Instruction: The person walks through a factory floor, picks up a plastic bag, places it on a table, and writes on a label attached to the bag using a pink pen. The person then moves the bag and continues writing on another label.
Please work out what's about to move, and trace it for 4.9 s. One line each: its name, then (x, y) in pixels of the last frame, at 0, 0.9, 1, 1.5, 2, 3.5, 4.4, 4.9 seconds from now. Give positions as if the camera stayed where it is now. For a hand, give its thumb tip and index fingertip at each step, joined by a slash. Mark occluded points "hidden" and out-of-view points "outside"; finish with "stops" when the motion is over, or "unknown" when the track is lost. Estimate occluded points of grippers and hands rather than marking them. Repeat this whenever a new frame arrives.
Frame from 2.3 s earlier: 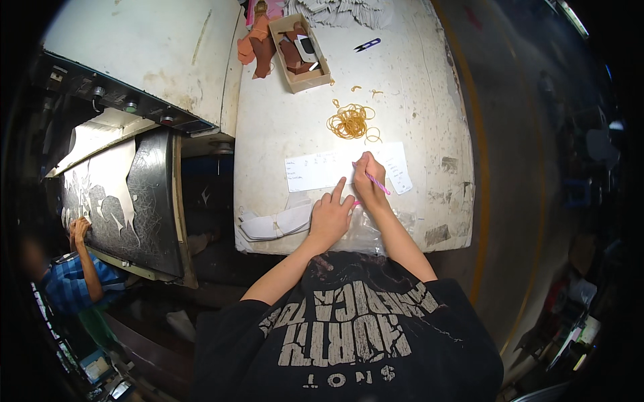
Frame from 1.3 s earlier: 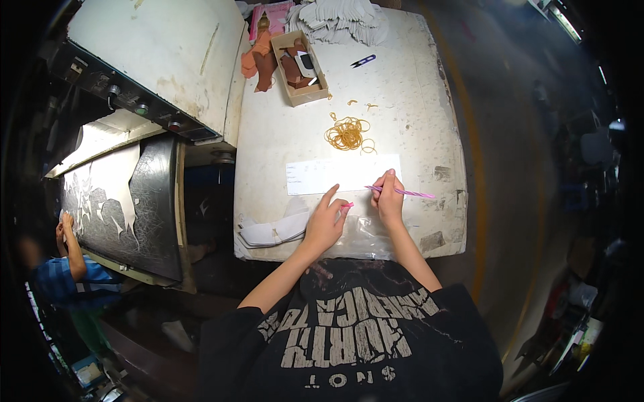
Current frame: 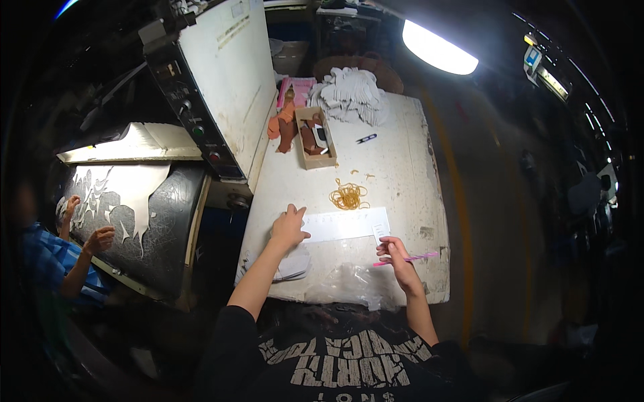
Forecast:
pink pen: (406, 259) (418, 133) (412, 105) (163, 59) (127, 57) (376, 306) outside outside
long white paper sheet: (343, 224) (278, 130) (274, 97) (150, 102) (161, 87) (181, 44) hidden hidden
clear plastic bag: (358, 284) (358, 284) (358, 284) (358, 284) (358, 284) (352, 301) outside (439, 397)
small white rectangular device: hidden (160, 177) (203, 200) (155, 160) (172, 133) hidden hidden hidden
left hand: (306, 231)/(304, 212) (175, 158)/(142, 143) (172, 159)/(169, 150) (132, 124)/(147, 120) (148, 95)/(153, 90) (349, 252)/(353, 237) (431, 377)/(430, 374) (459, 376)/(462, 369)
right hand: (390, 244)/(381, 241) (373, 129)/(355, 126) (361, 101)/(338, 99) (213, 53)/(217, 28) (168, 37)/(167, 35) (371, 314)/(371, 308) outside outside

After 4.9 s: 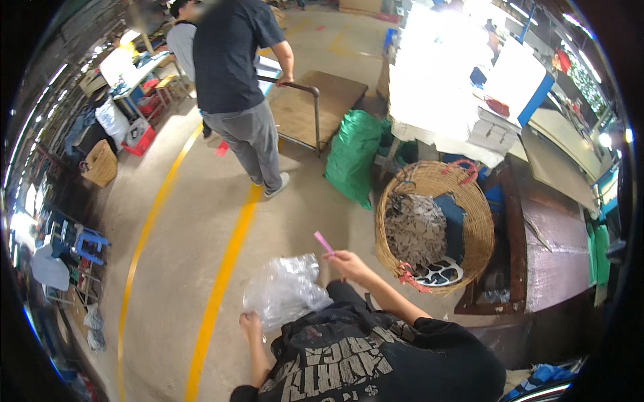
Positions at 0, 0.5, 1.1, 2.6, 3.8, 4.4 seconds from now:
pink pen: (327, 247) (404, 217) (391, 159) hidden (369, 175) (382, 187)
clear plastic bag: (283, 290) (270, 243) (290, 204) (273, 173) (289, 172) (296, 168)
green woven sack: (353, 155) (353, 155) (353, 155) (350, 151) (355, 160) (360, 172)
left hand: (254, 311)/(248, 313) (287, 246)/(279, 245) (284, 219)/(281, 222) (271, 179)/(267, 185) (286, 176)/(285, 181) (292, 177)/(290, 181)
right hand: (329, 258)/(323, 257) (402, 213)/(395, 218) (383, 161)/(380, 163) (355, 144)/(369, 131) (368, 176)/(372, 185) (377, 191)/(382, 199)

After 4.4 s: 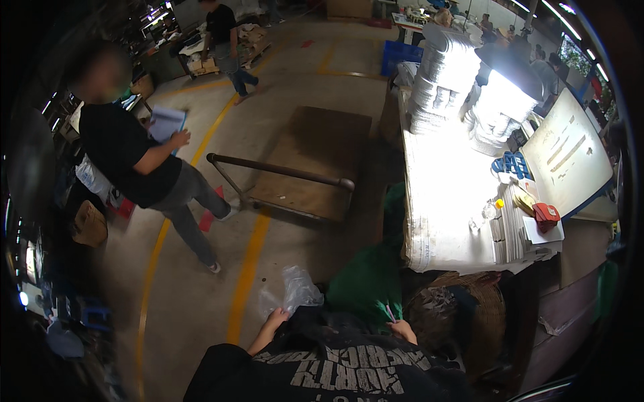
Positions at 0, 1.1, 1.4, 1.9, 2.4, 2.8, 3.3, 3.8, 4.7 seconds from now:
pink pen: (390, 315) (366, 341) (376, 328) (381, 288) (378, 243) (322, 149) (423, 227) (392, 262) (414, 162)
clear plastic bag: (291, 292) (248, 272) (261, 257) (262, 254) (270, 199) (297, 164) (391, 200) (387, 238) (397, 233)
green woven sack: (366, 286) (364, 294) (360, 287) (356, 281) (363, 253) hidden hidden hidden hidden
left hand: (288, 310)/(286, 309) (252, 276)/(252, 274) (259, 267)/(259, 267) (250, 253)/(247, 250) (269, 208)/(272, 212) (302, 146)/(308, 143) (309, 156)/(313, 153) (309, 186)/(307, 187) (391, 147)/(395, 150)
right hand: (385, 324)/(390, 327) (357, 345)/(357, 353) (368, 332)/(375, 335) (374, 297)/(385, 295) (371, 251)/(380, 250) (324, 179)/(326, 160) (420, 234)/(421, 231) (395, 277)/(395, 279) (409, 172)/(409, 178)

